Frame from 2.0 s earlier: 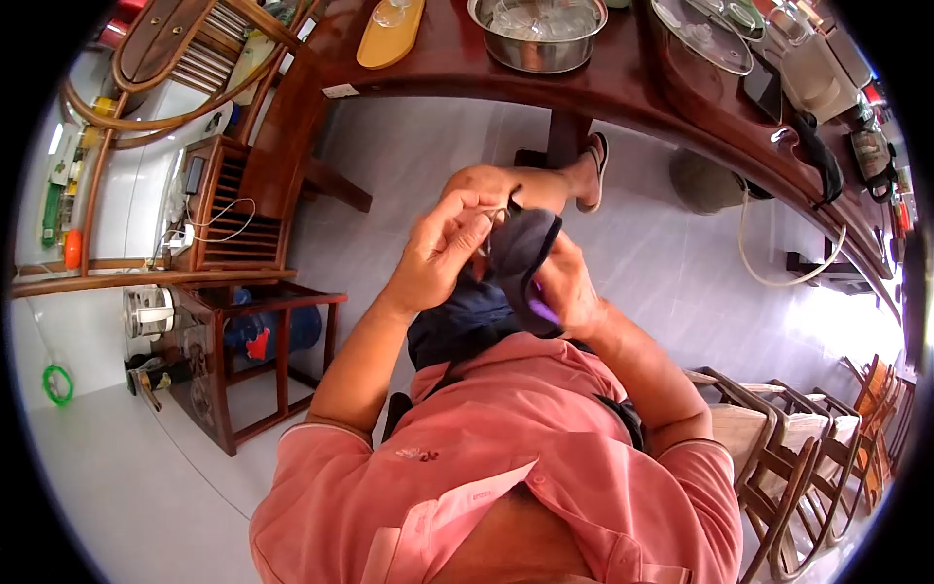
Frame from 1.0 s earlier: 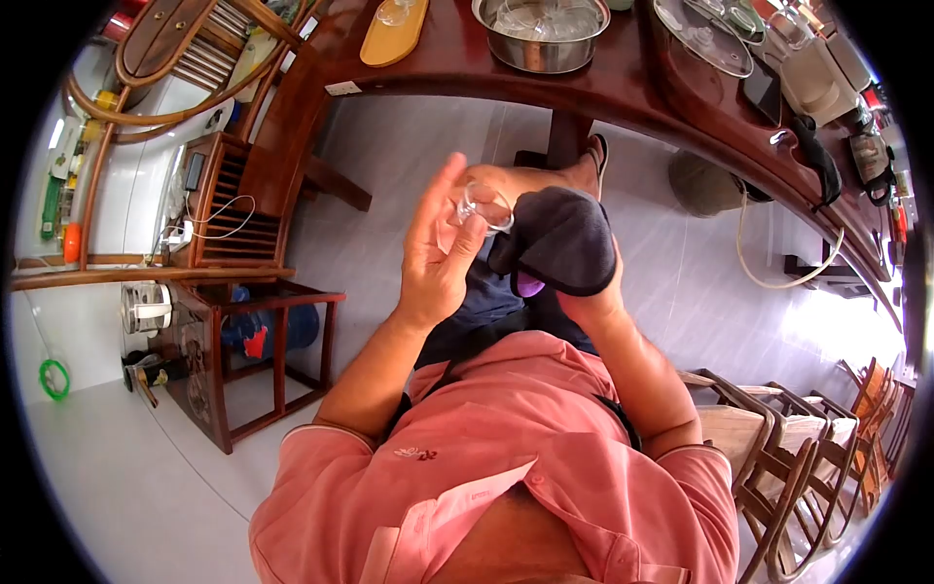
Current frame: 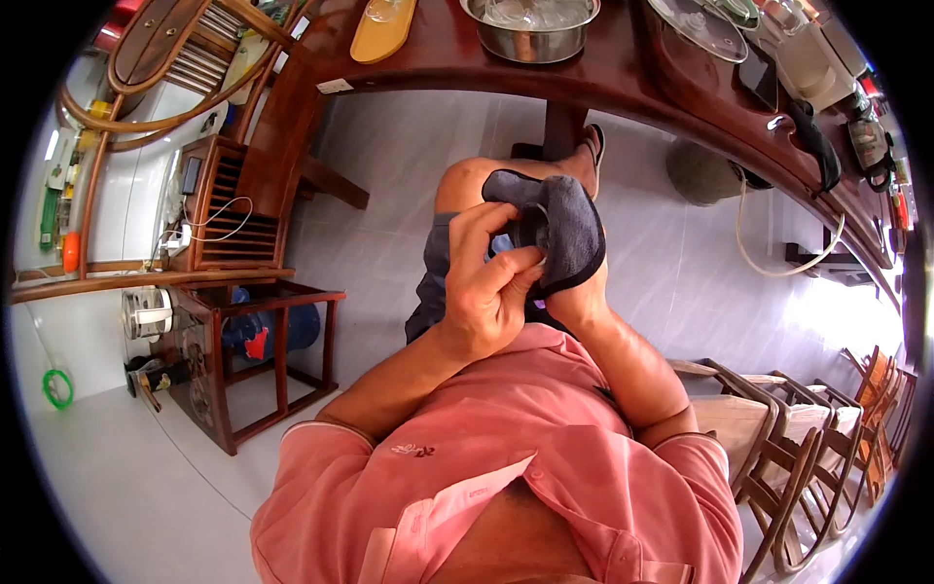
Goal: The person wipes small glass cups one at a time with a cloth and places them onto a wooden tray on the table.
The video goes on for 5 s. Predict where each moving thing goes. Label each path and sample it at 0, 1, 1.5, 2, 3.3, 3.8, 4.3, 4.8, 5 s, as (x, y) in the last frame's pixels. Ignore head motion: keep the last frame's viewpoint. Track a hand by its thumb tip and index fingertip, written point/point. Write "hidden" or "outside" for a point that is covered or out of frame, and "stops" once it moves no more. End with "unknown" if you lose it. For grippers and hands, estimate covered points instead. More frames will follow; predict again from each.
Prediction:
dark grey and purple cloth: (562, 229) (559, 232) (530, 234) (572, 264) (549, 244) (552, 243) (553, 244) (562, 237) (565, 234)
small clear glass cup: (527, 231) (504, 200) (507, 201) (467, 176) (378, 0) stops
small clear glass cup: hidden hidden hidden hidden hidden hidden hidden (468, 9) (460, 83)
left hand: (540, 260)/(535, 249) (469, 210)/(497, 208) (494, 227)/(514, 231) (480, 200)/(452, 167) (393, 3)/outside outside (512, 9)/outside (491, 32)/outside (477, 98)/(453, 56)
right hand: (526, 239)/(533, 199) (534, 214)/(536, 195) (515, 227)/(525, 215) (562, 219)/(560, 196) (526, 245)/(525, 212) (557, 211)/(543, 204) (561, 208)/(534, 208) (535, 236)/(540, 207) (533, 234)/(537, 206)

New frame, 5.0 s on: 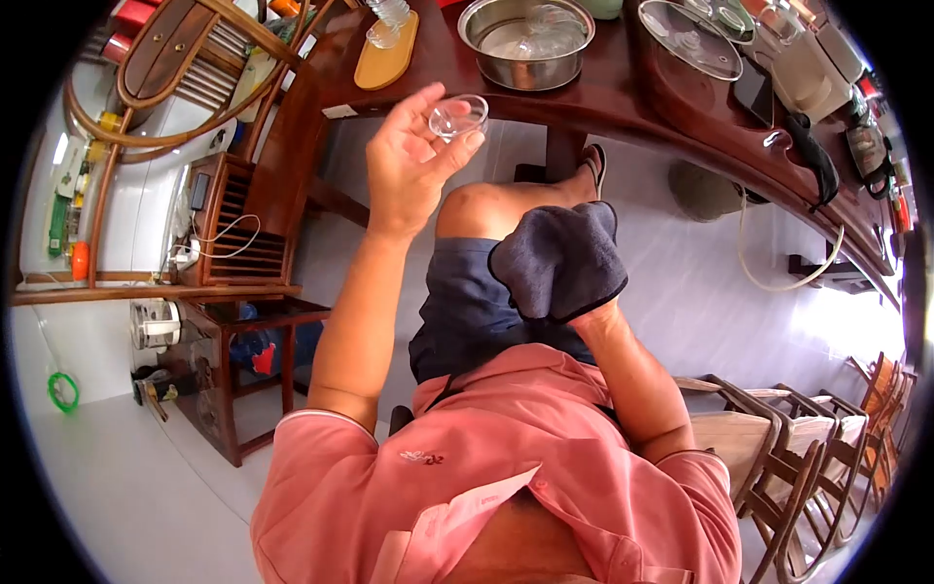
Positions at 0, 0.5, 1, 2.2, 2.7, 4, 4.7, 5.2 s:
dark grey and purple cloth: (560, 261) (543, 260) (517, 264) (529, 288) (551, 283) (547, 286) (525, 297) (520, 289)
small clear glass cup: (457, 118) (431, 163) (480, 228) (495, 275) (489, 255) (499, 274) (492, 284) (490, 273)
left hand: (473, 133)/(450, 90) (415, 175)/(434, 140) (492, 252)/(484, 206) (502, 286)/(504, 234) (506, 284)/(500, 236) (504, 292)/(507, 243) (504, 323)/(504, 258) (503, 301)/(499, 248)
right hand: (529, 262)/(534, 235) (516, 254)/(517, 237) (483, 245)/(475, 242) (501, 269)/(502, 247) (521, 269)/(525, 250) (537, 275)/(532, 244) (495, 284)/(499, 258) (498, 280)/(504, 258)

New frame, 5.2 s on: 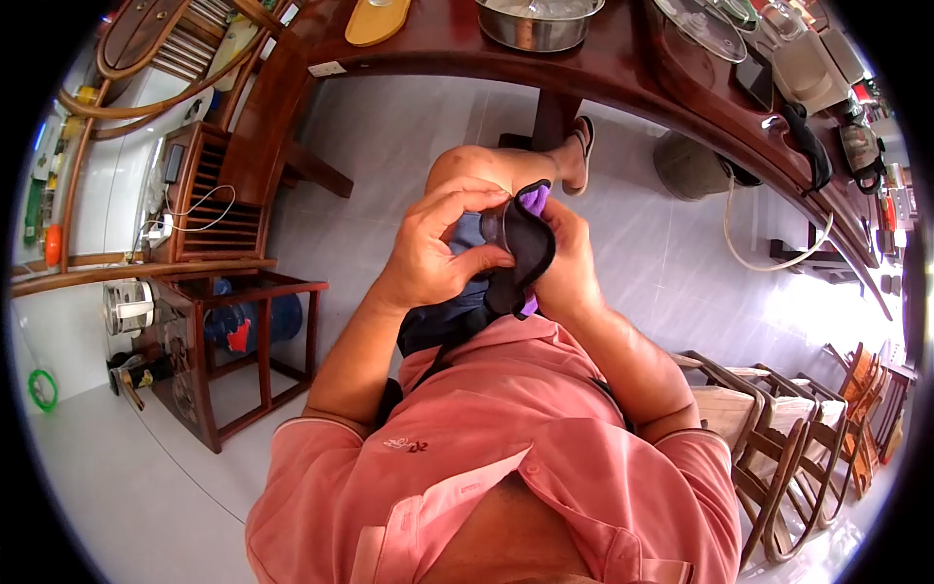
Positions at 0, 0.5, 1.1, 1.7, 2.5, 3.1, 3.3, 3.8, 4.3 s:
dark grey and purple cloth: (524, 248) (552, 246) (587, 198) (549, 231) (546, 238) (552, 235) (556, 233) (586, 194) (575, 209)
small clear glass cup: (496, 228) (400, 94) outside outside hidden hidden hidden hidden hidden
small clear glass cup: hidden hidden hidden hidden hidden (525, 1) outside (537, 108) (540, 192)
left hand: (508, 259)/(507, 201) (403, 111)/(399, 70) outside outside (535, 9)/outside (522, 6)/outside outside (522, 119)/(528, 72) (537, 238)/(550, 217)
right hand: (501, 238)/(507, 215) (521, 232)/(521, 211) (537, 207)/(539, 179) (536, 260)/(527, 200) (557, 197)/(510, 191) (528, 242)/(519, 197) (551, 211)/(524, 187) (570, 161)/(555, 150) (525, 212)/(536, 174)

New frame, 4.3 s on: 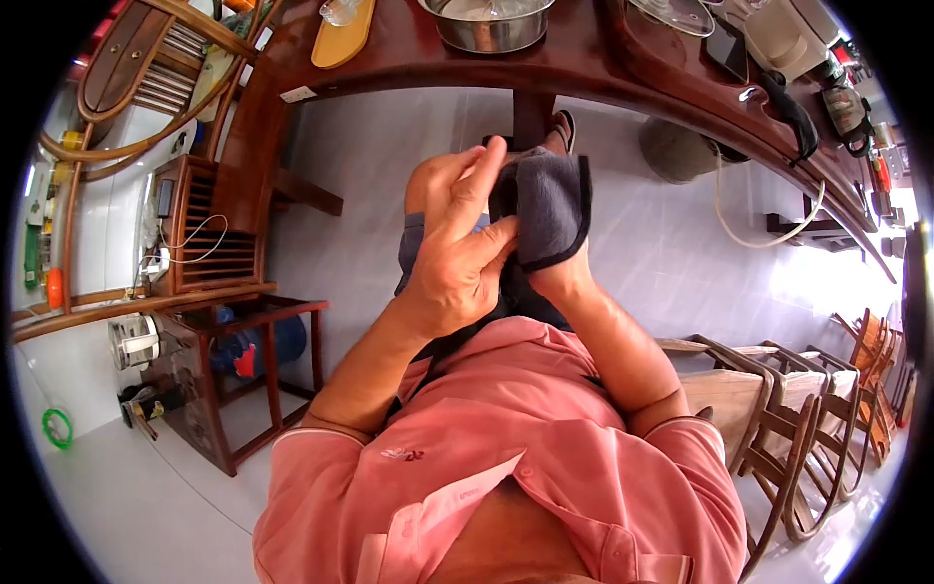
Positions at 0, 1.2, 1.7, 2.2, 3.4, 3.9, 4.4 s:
dark grey and purple cloth: (546, 209) (542, 227) (548, 225) (549, 229) (523, 235) (526, 239) (512, 250)
small clear glass cup: (504, 197) (496, 192) (494, 197) (522, 225) (493, 239) (483, 259) hidden
left hand: (507, 243)/(516, 222) (474, 220)/(488, 214) (476, 223)/(489, 214) (518, 246)/(518, 235) (508, 264)/(496, 207) (481, 238)/(498, 248) (471, 227)/(505, 247)
right hand: (496, 218)/(503, 178) (492, 215)/(497, 198) (492, 218)/(497, 198) (528, 199)/(510, 189) (497, 245)/(499, 223) (511, 256)/(510, 243) (502, 271)/(507, 254)

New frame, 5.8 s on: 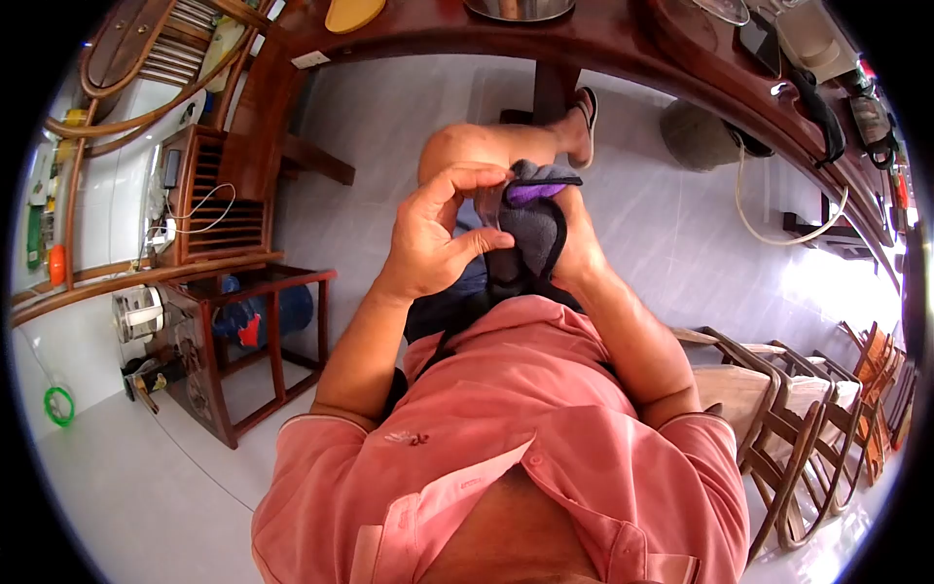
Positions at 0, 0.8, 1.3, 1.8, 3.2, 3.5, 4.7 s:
dark grey and purple cloth: (528, 223) (518, 238) (487, 261) (487, 260) (488, 256) (489, 256) (493, 247)
small clear glass cup: (492, 206) (359, 116) (385, 97) (357, 89) outside outside outside
left hand: (510, 240)/(501, 174) (345, 154)/(369, 88) (398, 129)/(380, 62) (339, 112)/(364, 55) outside outside outside
right hand: (498, 212)/(500, 195) (510, 220)/(489, 220) (483, 238)/(467, 247) (481, 233)/(462, 234) (484, 231)/(462, 233) (483, 230)/(463, 230) (488, 223)/(464, 224)

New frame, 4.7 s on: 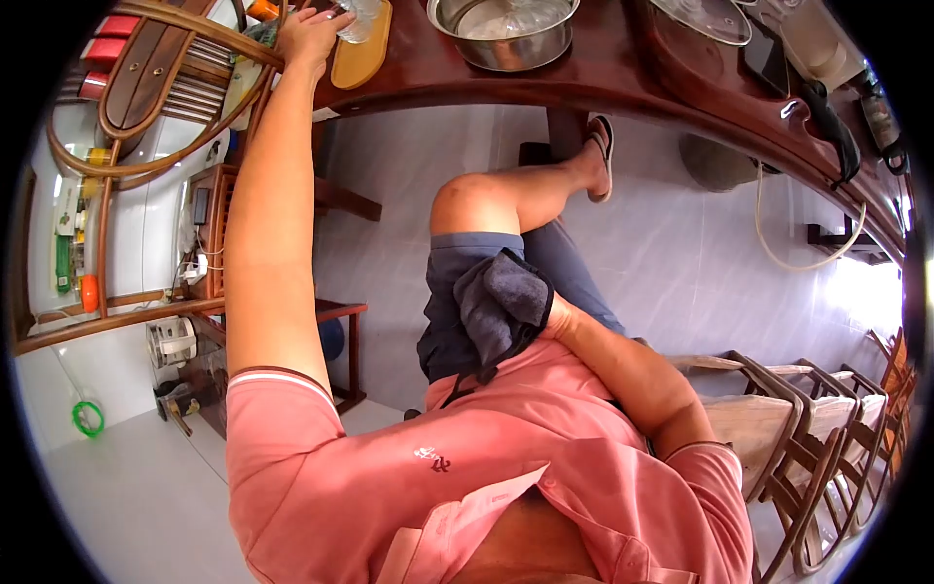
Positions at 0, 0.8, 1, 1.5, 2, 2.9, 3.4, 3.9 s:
dark grey and purple cloth: (502, 304) (501, 304) (500, 304) (492, 316) (500, 315) (570, 227) (549, 240) (541, 267)
small clear glass cup: (344, 13) outside hidden hidden hidden outside stops
small clear glass cup: hidden hidden hidden hidden (493, 14) (516, 165) hidden hidden
left hand: (347, 16)/(315, 10) (355, 12)/(315, 5) outside (502, 27)/(505, 15) (499, 27)/(496, 11) (501, 182)/(512, 167) (542, 295)/(565, 267) (508, 288)/(521, 278)
right hand: (496, 281)/(474, 282) (495, 278)/(474, 283) (494, 279)/(473, 285) (494, 300)/(477, 301) (496, 287)/(475, 289) (548, 249)/(533, 228) (538, 230)/(527, 211) (515, 297)/(514, 256)

